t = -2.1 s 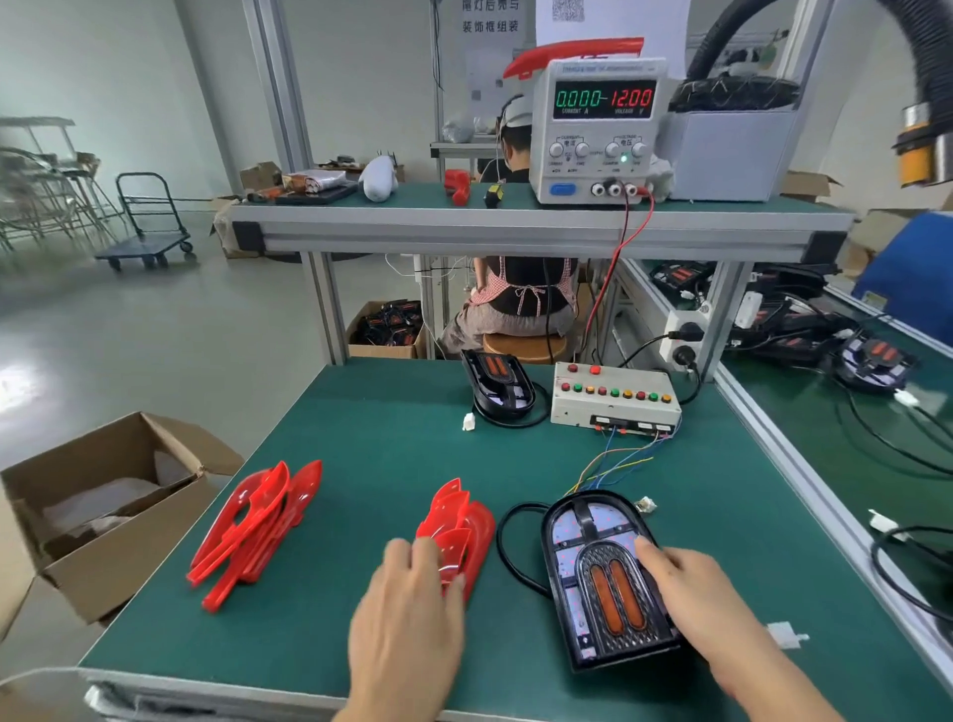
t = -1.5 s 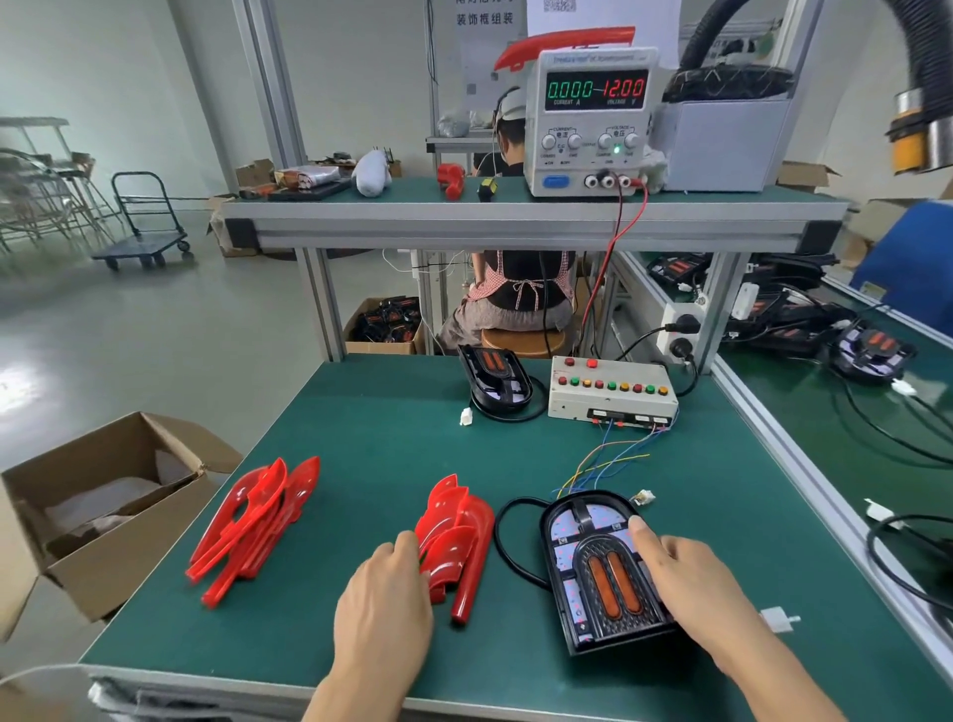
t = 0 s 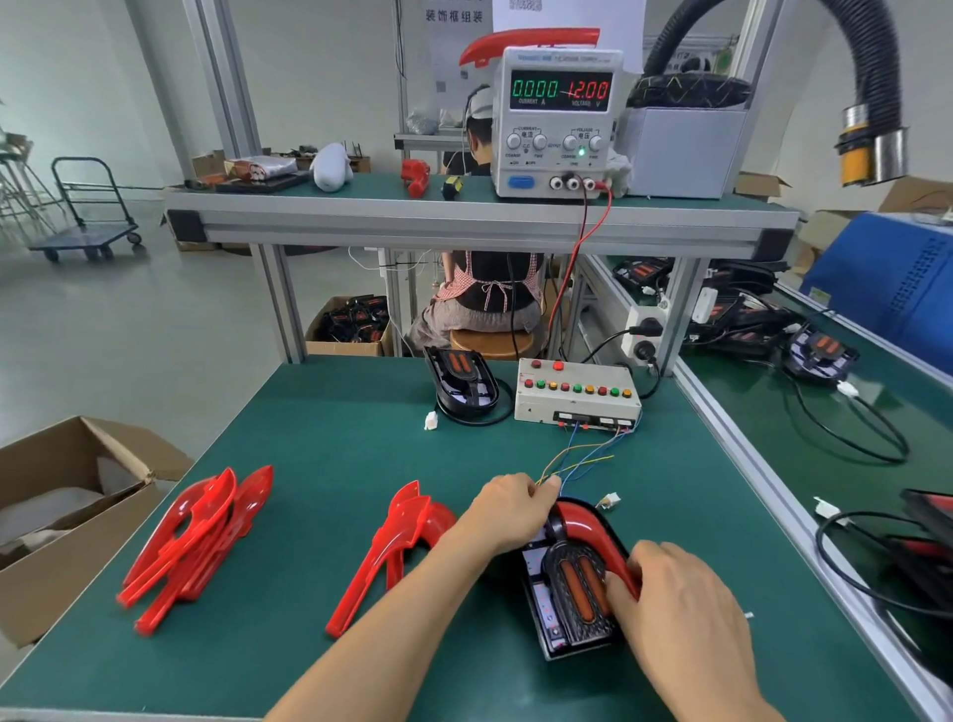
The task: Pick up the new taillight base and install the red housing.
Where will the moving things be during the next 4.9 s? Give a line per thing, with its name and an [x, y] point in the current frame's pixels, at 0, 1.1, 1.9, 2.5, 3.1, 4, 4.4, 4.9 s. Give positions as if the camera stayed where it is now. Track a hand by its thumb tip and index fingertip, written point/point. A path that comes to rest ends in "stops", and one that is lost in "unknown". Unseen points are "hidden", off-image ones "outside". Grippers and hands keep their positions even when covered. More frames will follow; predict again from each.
black taillight base: [573, 581] [584, 585] [567, 590] [574, 592] [574, 589] [576, 592] [586, 597] [588, 596]
curved red housing: [599, 539] [607, 540] [596, 547] [602, 548] [601, 545] [606, 553] [616, 564] [616, 566]
left hand: [556, 472]/[533, 514] [580, 497]/[553, 476] [574, 482]/[560, 492] [585, 480]/[566, 494] [580, 467]/[567, 497] [584, 486]/[567, 504] [597, 490]/[578, 503] [595, 484]/[577, 502]
right hand: [596, 560]/[627, 578] [638, 612]/[646, 549] [628, 626]/[620, 587] [635, 633]/[621, 587] [628, 631]/[625, 594] [635, 641]/[628, 599] [626, 523]/[597, 518] [587, 492]/[565, 510]

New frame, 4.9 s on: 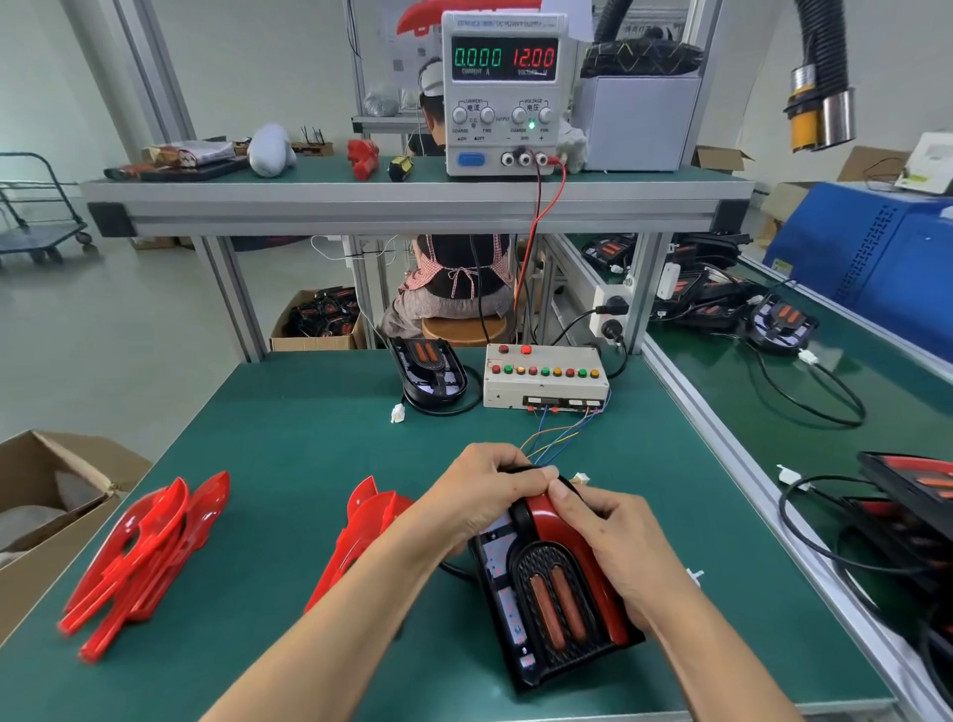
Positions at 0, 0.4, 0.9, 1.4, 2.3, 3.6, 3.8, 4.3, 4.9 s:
black taillight base: [554, 584] [555, 584] [553, 585] [553, 579] [542, 562] stops
curved red housing: [581, 551] [582, 552] [580, 549] [579, 549] [569, 519] [564, 512] stops
curved red housing: [140, 546] [140, 546] [140, 546] [140, 546] [140, 546] [140, 546] [140, 546] [169, 518] [206, 481]
left hand: [558, 470]/[541, 488] [557, 455]/[537, 496] [539, 482]/[541, 487] [542, 477]/[539, 483] [522, 466]/[518, 477] [389, 496]/[391, 496] unknown
right hand: [548, 479]/[529, 498] [553, 480]/[533, 497] [548, 486]/[534, 497] [551, 475]/[526, 482] [605, 614]/[593, 577] [588, 582]/[593, 601] unknown

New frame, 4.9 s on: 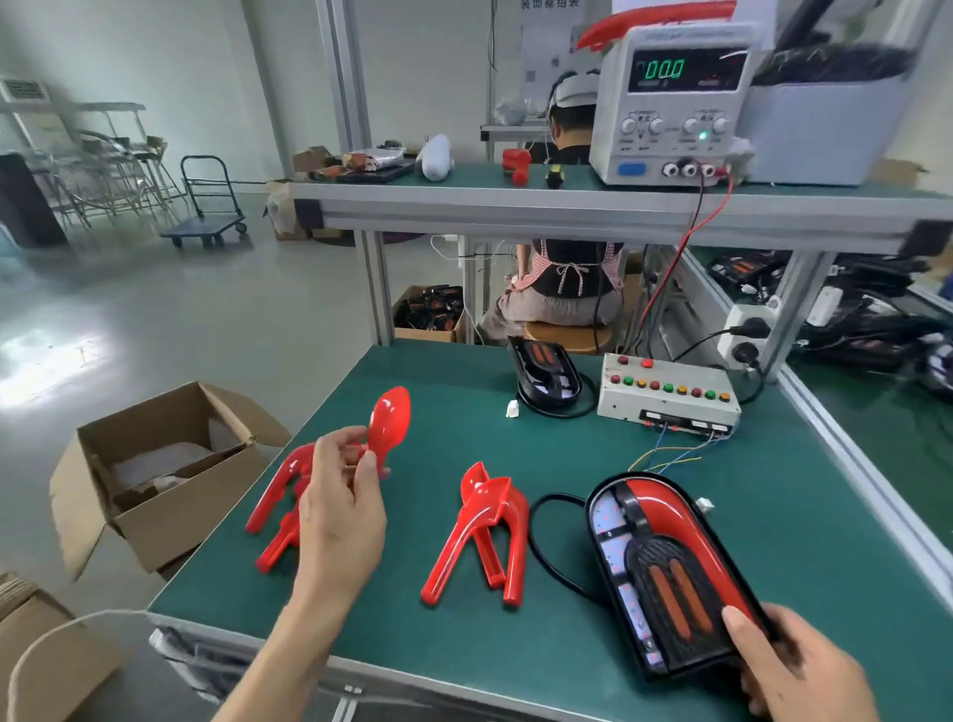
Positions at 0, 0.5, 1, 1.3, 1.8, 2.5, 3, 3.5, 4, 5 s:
black taillight base: [670, 575] [678, 580] [676, 577] [680, 576] [686, 574] [706, 569] [687, 523] [689, 525] [691, 528] [682, 534]
curved red housing: [695, 531] [700, 538] [703, 541] [710, 540] [715, 538] [738, 531] [715, 486] [716, 491] [717, 490] [713, 500]
curved red housing: [375, 439] [604, 524] [624, 547] [629, 544] [631, 544] [659, 549] [637, 514] [636, 514] [636, 517] [628, 525]
left hand: [365, 455]/[376, 438] [604, 527]/[594, 533] [629, 522]/[603, 517] [640, 541]/[611, 500] [644, 551]/[617, 514] [671, 543]/[660, 528] [648, 504]/[652, 509] [655, 509]/[650, 514] [619, 456]/[660, 477] [627, 465]/[642, 485]
right hand: [715, 634]/[724, 648] [725, 619]/[728, 629] [729, 617]/[729, 629] [733, 613]/[734, 623] [751, 614]/[741, 622] [766, 620]/[753, 630] [707, 598]/[681, 611] [675, 597]/[654, 609] [672, 607]/[660, 622] [660, 614]/[649, 627]

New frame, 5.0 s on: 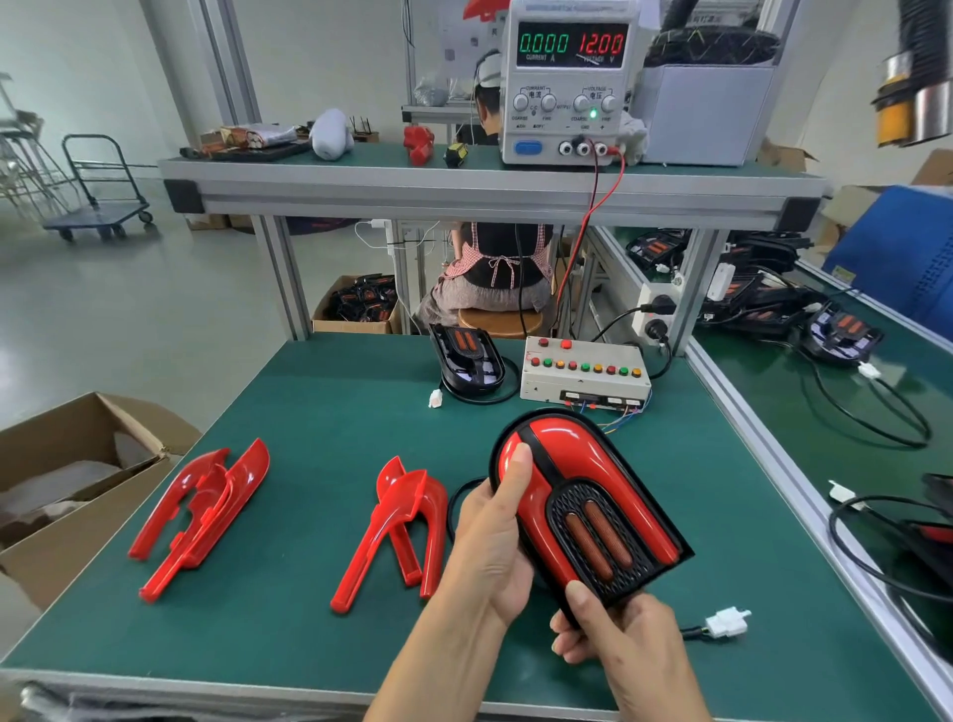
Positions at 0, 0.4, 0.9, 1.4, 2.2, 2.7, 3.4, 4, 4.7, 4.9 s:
black taillight base: [587, 511] [586, 510] [584, 509] [559, 529] [580, 556] [574, 550] [585, 549] stops
curved red housing: [614, 475] [612, 474] [610, 473] [586, 489] [621, 541] [615, 538] [626, 534] stops
curved red housing: [536, 508] [536, 507] [534, 507] [518, 518] [539, 538] [535, 534] [545, 529] stops
left hand: [530, 449]/[550, 466] [536, 454]/[549, 465] [538, 449]/[547, 466] [491, 446]/[516, 466] [555, 492]/[565, 480] [555, 489]/[554, 486] [564, 484]/[569, 478] [580, 493]/[578, 487] [570, 473]/[578, 480] [563, 474]/[576, 477]
right hand: [565, 593]/[561, 604] [566, 590]/[563, 600] [562, 584]/[562, 602] [621, 534]/[651, 514] [538, 467]/[544, 469] [536, 468]/[539, 468] [560, 473]/[555, 461] [568, 474]/[565, 459] [561, 465]/[555, 461] [563, 477]/[555, 462]

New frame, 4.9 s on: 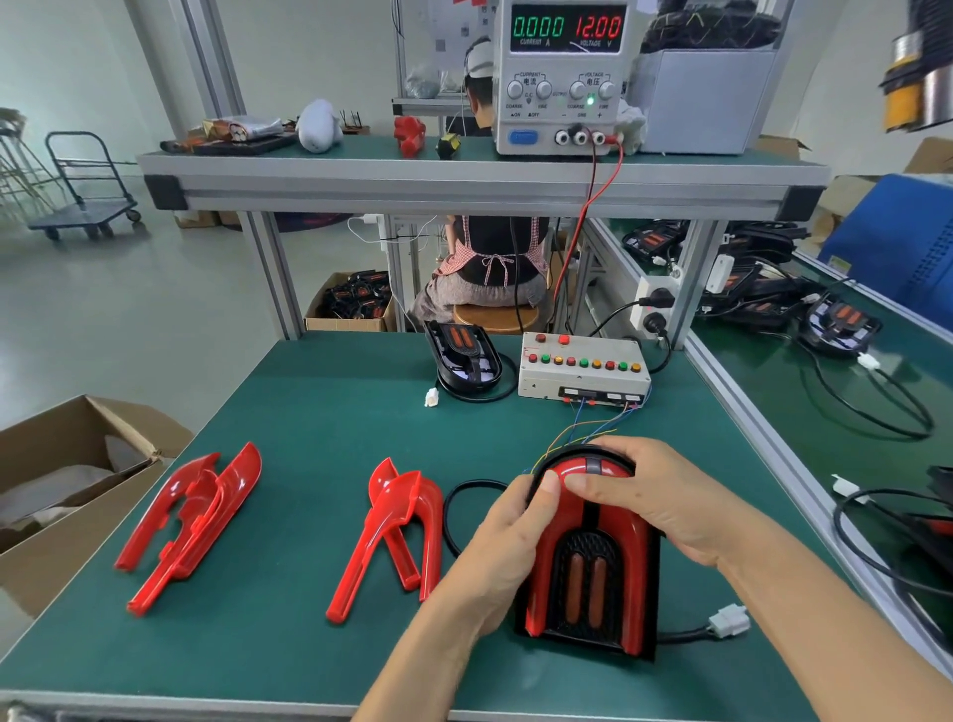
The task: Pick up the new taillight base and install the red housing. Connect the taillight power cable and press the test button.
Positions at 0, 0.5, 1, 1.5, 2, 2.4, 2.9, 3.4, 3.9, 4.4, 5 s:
black taillight base: [590, 555] [598, 556] [614, 545] [628, 542] [647, 555] [637, 499] [676, 533] [699, 524] stops
curved red housing: [633, 536] [641, 535] [660, 524] [673, 522] [688, 534] [665, 477] [701, 516] [726, 512] [741, 560] stops
curved red housing: [548, 534] [557, 527] [569, 510] [581, 510] [597, 520] [590, 481] [634, 512] [654, 504] stops
black power cable with white plug: [730, 621] [730, 621] [730, 621] [730, 621] [730, 621] [730, 621] [780, 649] [782, 625] [842, 515] [773, 394] [637, 402]
test connector with colored wires: [617, 475] [617, 475] [617, 475] [617, 475] [617, 475] [617, 475] [617, 475] [617, 475] [622, 471] [611, 437] [610, 395]
left hand: [565, 475]/[578, 477] [576, 521]/[581, 513] [570, 540]/[581, 547] [581, 554]/[590, 551] [602, 588]/[606, 562] [609, 532]/[608, 520] [650, 549]/[638, 547] [671, 528]/[664, 541] [611, 452]/[608, 456] [611, 432]/[607, 443] [597, 396]/[604, 391]
right hand: [565, 479]/[557, 463] [576, 479]/[568, 457] [599, 464]/[585, 459] [599, 474]/[590, 445] [612, 483]/[604, 461] [768, 520]/[773, 539] [733, 628]/[776, 674] [738, 652]/[760, 666] [791, 572]/[755, 546] [754, 444]/[700, 447] [639, 432]/[643, 462]

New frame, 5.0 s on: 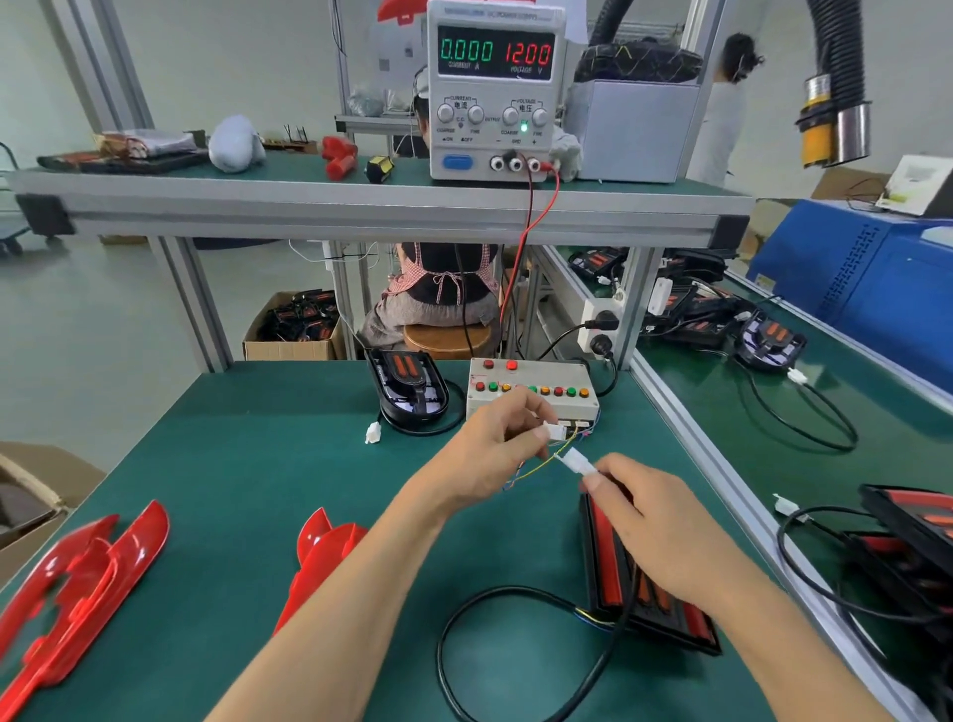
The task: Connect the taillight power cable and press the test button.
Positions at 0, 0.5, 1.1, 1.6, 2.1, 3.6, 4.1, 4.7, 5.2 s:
black taillight base: [640, 578] [640, 578] [640, 578] [640, 578] [640, 578] [634, 545] [604, 520] [583, 514] [592, 505]
curved red housing: [694, 613] [694, 613] [694, 613] [694, 613] [694, 613] [665, 523] [635, 493] [615, 489] [630, 487]
curved red housing: [605, 554] [605, 554] [605, 554] [605, 554] [605, 554] [591, 520] [559, 497] [543, 487] [556, 479]
black power cable with white plug: [576, 462] [584, 470] [577, 487] [587, 486] [595, 494] [540, 523] hidden hidden hidden
test connector with colored wires: [555, 432] [556, 457] [551, 477] [560, 478] [567, 492] [516, 513] hidden hidden hidden
left hand: [542, 433]/[549, 427] [555, 468]/[570, 455] [555, 487]/[570, 477] [565, 486]/[563, 473] [579, 497]/[550, 494] [513, 516]/[500, 505] [525, 527]/[515, 520] [478, 413]/[492, 386] [479, 414]/[488, 383]
right hand: [586, 472]/[592, 504] [595, 473]/[616, 523] [592, 485]/[630, 527] [595, 486]/[634, 524] [597, 487]/[631, 531] [671, 564]/[642, 593] [658, 549]/[623, 559] [629, 547]/[610, 551] [636, 546]/[616, 547]

